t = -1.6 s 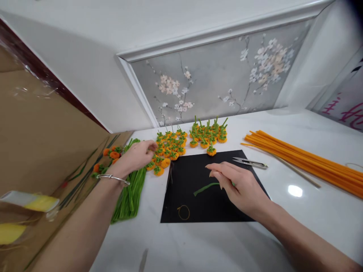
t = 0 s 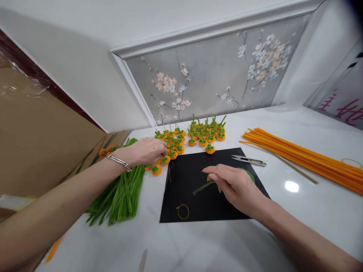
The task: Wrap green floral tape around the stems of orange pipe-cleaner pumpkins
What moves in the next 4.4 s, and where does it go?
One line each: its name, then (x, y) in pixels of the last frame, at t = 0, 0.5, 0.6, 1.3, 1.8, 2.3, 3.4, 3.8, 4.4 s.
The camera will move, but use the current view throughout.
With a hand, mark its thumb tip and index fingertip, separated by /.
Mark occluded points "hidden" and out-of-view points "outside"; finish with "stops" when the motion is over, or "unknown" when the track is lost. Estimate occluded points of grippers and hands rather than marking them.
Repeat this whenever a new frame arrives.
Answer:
left hand: (159, 155)/(159, 161) (156, 144)/(161, 145) (163, 147)/(167, 149) (167, 167)/(174, 166) (166, 170)/(173, 169) (166, 170)/(174, 169) (165, 170)/(173, 170) (165, 170)/(173, 169) (182, 165)/(188, 166)
right hand: (213, 174)/(204, 174) (232, 154)/(222, 152) (238, 150)/(228, 146) (177, 161)/(175, 155) (175, 158)/(175, 158) (176, 157)/(176, 159) (176, 159)/(176, 160) (177, 158)/(176, 159) (234, 169)/(228, 171)

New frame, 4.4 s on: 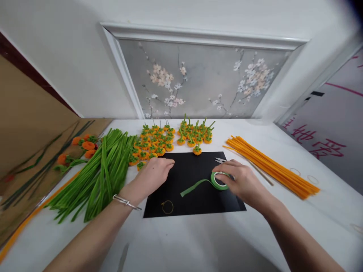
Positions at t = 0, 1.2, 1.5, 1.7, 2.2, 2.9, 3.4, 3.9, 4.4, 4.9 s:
orange pipe-cleaner pumpkin with green stem: (197, 150) (198, 150) (198, 167) (193, 169) (195, 170) (196, 175) (198, 179) (199, 181) stops
roll of green floral tape: (221, 179) (213, 173) stops
left hand: (171, 165)/(175, 166) (202, 148)/(204, 149) (203, 154)/(203, 161) (199, 163)/(198, 166) (195, 167)/(192, 162) (198, 178)/(200, 171) (201, 181)/(203, 178) (199, 177)/(196, 178) (198, 179)/(204, 180) (198, 178)/(204, 179)
right hand: (218, 173)/(213, 174) (202, 177)/(195, 170) (211, 170)/(209, 178) (208, 174)/(205, 172) (202, 169)/(200, 161) (207, 175)/(204, 179) (206, 177)/(203, 181) (205, 178)/(198, 181) (206, 177)/(200, 181) (208, 178)/(202, 180)

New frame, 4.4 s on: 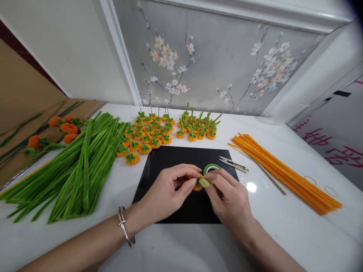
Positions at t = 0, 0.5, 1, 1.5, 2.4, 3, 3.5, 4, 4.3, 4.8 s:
left hand: (197, 181)/(205, 183) (198, 180)/(205, 182) (205, 197)/(205, 181) (198, 190)/(199, 187) (201, 186)/(202, 182) (199, 179)/(203, 185) (210, 205)/(204, 169) (198, 173)/(202, 169) (199, 191)/(207, 182) (197, 171)/(201, 178)
right hand: (208, 180)/(200, 184) (211, 182)/(202, 184) (208, 181)/(211, 192) (205, 184)/(203, 192) (205, 180)/(206, 187) (205, 182)/(202, 181) (211, 180)/(204, 184) (211, 182)/(205, 183) (210, 181)/(205, 182) (207, 183)/(203, 187)

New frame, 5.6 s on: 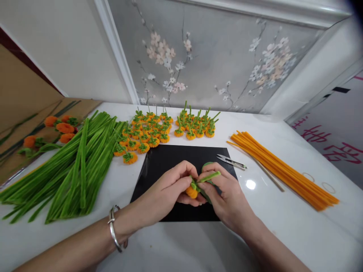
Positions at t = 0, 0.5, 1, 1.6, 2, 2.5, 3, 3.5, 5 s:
orange pipe-cleaner pumpkin with green stem: (193, 190) (191, 184) (188, 183) (192, 190) (191, 187) (191, 190) (190, 193) (195, 198) (183, 151)
roll of green floral tape: (210, 171) (210, 171) (210, 171) (210, 171) (210, 171) (210, 171) (210, 171) (210, 171) (221, 170)
left hand: (194, 175)/(198, 181) (198, 183)/(200, 180) (199, 185)/(198, 187) (200, 182)/(198, 186) (203, 184)/(194, 186) (197, 183)/(192, 191) (196, 188)/(192, 195) (203, 198)/(192, 194) (195, 148)/(186, 154)
right hand: (204, 180)/(198, 187) (201, 180)/(196, 185) (201, 182)/(196, 188) (203, 183)/(204, 185) (206, 180)/(200, 182) (206, 178)/(198, 175) (200, 185)/(199, 184) (200, 186)/(204, 193) (227, 162)/(221, 157)

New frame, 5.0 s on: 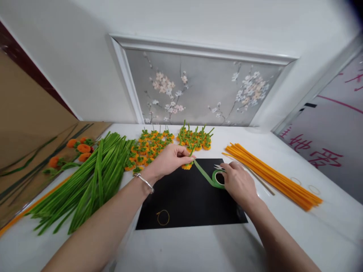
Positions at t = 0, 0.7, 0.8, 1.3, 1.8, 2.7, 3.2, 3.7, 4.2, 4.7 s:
orange pipe-cleaner pumpkin with green stem: (187, 162) (184, 172) (186, 172) (191, 171) (189, 168) (191, 170) (193, 173) (197, 160) stops
left hand: (197, 159)/(189, 164) (192, 169)/(187, 172) (194, 170)/(187, 173) (198, 166)/(194, 172) (198, 165)/(193, 170) (197, 164)/(194, 169) (198, 166)/(193, 173) (205, 171)/(204, 154) (196, 148)/(199, 152) (199, 150)/(197, 151)
right hand: (225, 171)/(220, 167) (190, 168)/(193, 169) (191, 169)/(194, 168) (196, 162)/(197, 165) (200, 159)/(194, 149) (194, 167)/(196, 164) (196, 167)/(193, 163) (203, 155)/(202, 157) (201, 156)/(204, 162) (201, 155)/(198, 156)

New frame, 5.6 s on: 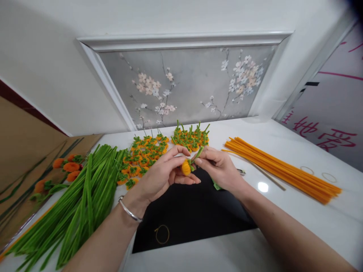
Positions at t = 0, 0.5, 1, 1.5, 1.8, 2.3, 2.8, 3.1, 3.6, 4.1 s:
orange pipe-cleaner pumpkin with green stem: (187, 168) (184, 167) (185, 177) (184, 176) (184, 173) (184, 172) (184, 172) (186, 175) (187, 180) (187, 175)
left hand: (188, 156)/(190, 157) (194, 171)/(191, 165) (197, 175)/(194, 165) (195, 172)/(188, 172) (195, 168)/(187, 170) (194, 168)/(188, 171) (191, 166)/(191, 170) (195, 166)/(191, 175) (197, 172)/(194, 179) (194, 167)/(193, 173)
right hand: (196, 160)/(196, 168) (192, 165)/(194, 171) (191, 168)/(191, 174) (194, 166)/(195, 168) (195, 165)/(195, 167) (195, 165)/(194, 166) (197, 163)/(191, 165) (191, 168)/(189, 155) (195, 164)/(192, 168) (193, 165)/(193, 155)

